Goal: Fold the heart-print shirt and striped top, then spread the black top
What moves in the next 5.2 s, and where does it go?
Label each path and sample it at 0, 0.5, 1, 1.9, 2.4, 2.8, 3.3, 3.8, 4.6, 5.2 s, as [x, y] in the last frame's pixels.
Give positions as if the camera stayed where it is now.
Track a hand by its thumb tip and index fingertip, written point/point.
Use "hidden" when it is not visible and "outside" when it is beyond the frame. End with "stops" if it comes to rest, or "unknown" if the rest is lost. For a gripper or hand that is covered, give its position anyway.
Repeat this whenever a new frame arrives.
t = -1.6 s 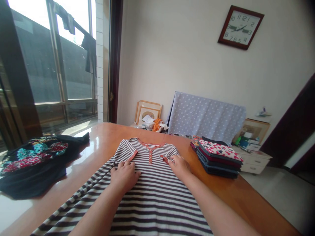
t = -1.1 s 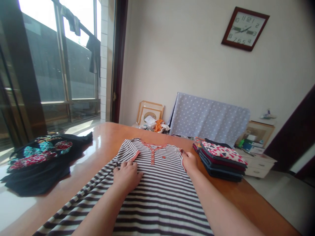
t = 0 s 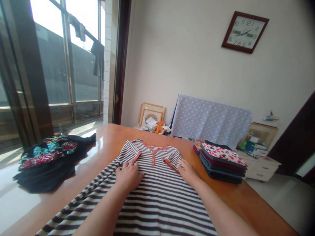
black-and-white striped top with orange trim: [151, 193] [151, 197] [152, 202] [150, 182] [149, 185] [150, 184] [155, 218] [154, 234] outside [153, 228]
left hand: [143, 172]/[139, 167] [143, 173]/[138, 169] [143, 175]/[138, 172] [130, 145]/[130, 137] unknown
right hand: [178, 167]/[178, 161] [192, 178]/[189, 172] [202, 189]/[199, 185] [181, 152]/[181, 147] [174, 154]/[178, 147] [176, 154]/[176, 152] [193, 181]/[191, 180] outside outside [219, 210]/[214, 209]

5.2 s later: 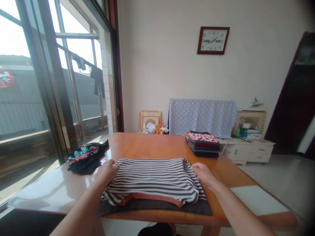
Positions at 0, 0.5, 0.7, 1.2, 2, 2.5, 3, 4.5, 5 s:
black-and-white striped top with orange trim: [154, 182] [151, 180] [153, 179] [160, 170] [159, 172] [160, 170] stops
left hand: [118, 164]/[114, 164] [123, 162]/[119, 161] [124, 160]/[123, 161] [127, 151]/[126, 152] [117, 165]/[115, 167] [128, 168]/[123, 173] [130, 181]/[135, 176] [137, 159]/[136, 162] [143, 166]/[141, 168]
right hand: [192, 167]/[191, 169] [181, 160]/[183, 157] [182, 160]/[182, 159] [185, 153]/[185, 152] [177, 159]/[176, 161] [177, 175]/[179, 175] [182, 186]/[178, 182] [181, 154]/[178, 158] [179, 158]/[180, 163]

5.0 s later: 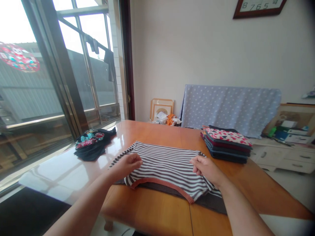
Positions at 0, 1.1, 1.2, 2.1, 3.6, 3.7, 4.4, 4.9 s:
black-and-white striped top with orange trim: [165, 169] [163, 164] [163, 162] [167, 161] [163, 167] stops
left hand: [144, 163]/[142, 165] [167, 184]/[175, 184] [169, 182]/[176, 179] [170, 166]/[169, 172] [138, 141]/[137, 141] [138, 141]/[137, 142] [137, 145]/[138, 139] [138, 145]/[139, 143]
right hand: [191, 161]/[192, 167] [179, 163]/[180, 169] [178, 164]/[179, 169] [178, 166]/[179, 173] [202, 155]/[203, 154] [201, 155]/[203, 154] [197, 162]/[199, 157] [199, 155]/[200, 156]

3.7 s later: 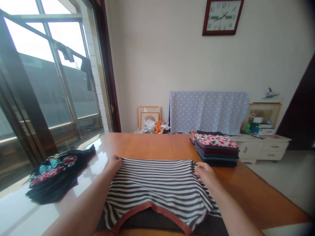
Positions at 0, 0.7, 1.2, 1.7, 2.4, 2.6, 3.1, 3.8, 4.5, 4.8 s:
black-and-white striped top with orange trim: [155, 188] [155, 189] [155, 189] [155, 188] [156, 189] [156, 189] [156, 190] [151, 186] [152, 192] [151, 193]
left hand: [122, 160]/[122, 160] [121, 165]/[122, 157] [123, 164]/[125, 161] [121, 166]/[125, 162] [121, 168]/[124, 156] [120, 169]/[123, 157] [130, 171]/[130, 164] stops
right hand: [195, 167]/[196, 164] [192, 175]/[192, 168] [192, 166]/[194, 168] [188, 161]/[189, 161] [189, 161]/[190, 162] [189, 161]/[192, 163] [183, 169]/[183, 163] [151, 204]/[148, 208] [116, 221]/[116, 223] [112, 221]/[109, 228]

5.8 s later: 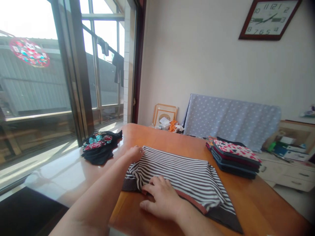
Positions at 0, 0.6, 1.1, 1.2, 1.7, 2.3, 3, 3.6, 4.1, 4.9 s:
black-and-white striped top with orange trim: [174, 177] [173, 181] [174, 182] [174, 181] [177, 178] [175, 177] [172, 175] [172, 175] [172, 174] [172, 169]
left hand: [146, 151]/[143, 152] [137, 164]/[132, 167] [148, 172]/[147, 166] [150, 176]/[148, 167] [158, 173]/[154, 165] [207, 201]/[206, 202] [215, 206]/[211, 213] [213, 206]/[210, 211] [212, 170]/[209, 171] [206, 159]/[204, 162]
right hand: [141, 208]/[143, 193] [140, 212]/[140, 192] [140, 217]/[142, 195] [143, 221]/[142, 196] [218, 188]/[212, 183] [239, 200]/[233, 198] [226, 196]/[223, 191] [216, 193]/[211, 187] [226, 173]/[222, 174] [214, 164]/[214, 161]

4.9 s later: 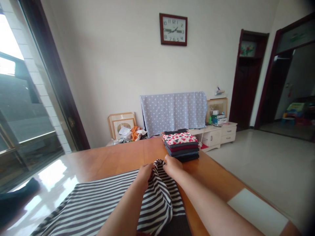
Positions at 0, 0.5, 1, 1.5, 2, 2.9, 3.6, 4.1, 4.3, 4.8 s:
black-and-white striped top with orange trim: [116, 205] [114, 204] [113, 206] [114, 207] [114, 208] [119, 214] [121, 211] [122, 210] [118, 218] [120, 227]
left hand: [155, 166]/[154, 170] [155, 166]/[152, 170] [154, 167]/[153, 170] [161, 177]/[163, 172] [162, 178]/[163, 175] [76, 232]/[77, 217] [79, 233]/[76, 215] [74, 231]/[73, 217] [65, 230]/[69, 217] [26, 233]/[42, 226]
right hand: [165, 166]/[165, 162] [162, 160]/[161, 160] [161, 160]/[161, 162] [166, 160]/[164, 157] [163, 167]/[159, 166] [153, 205]/[158, 186] [170, 181]/[172, 184] [167, 195]/[171, 196] [173, 189]/[176, 192] [172, 189]/[170, 190]

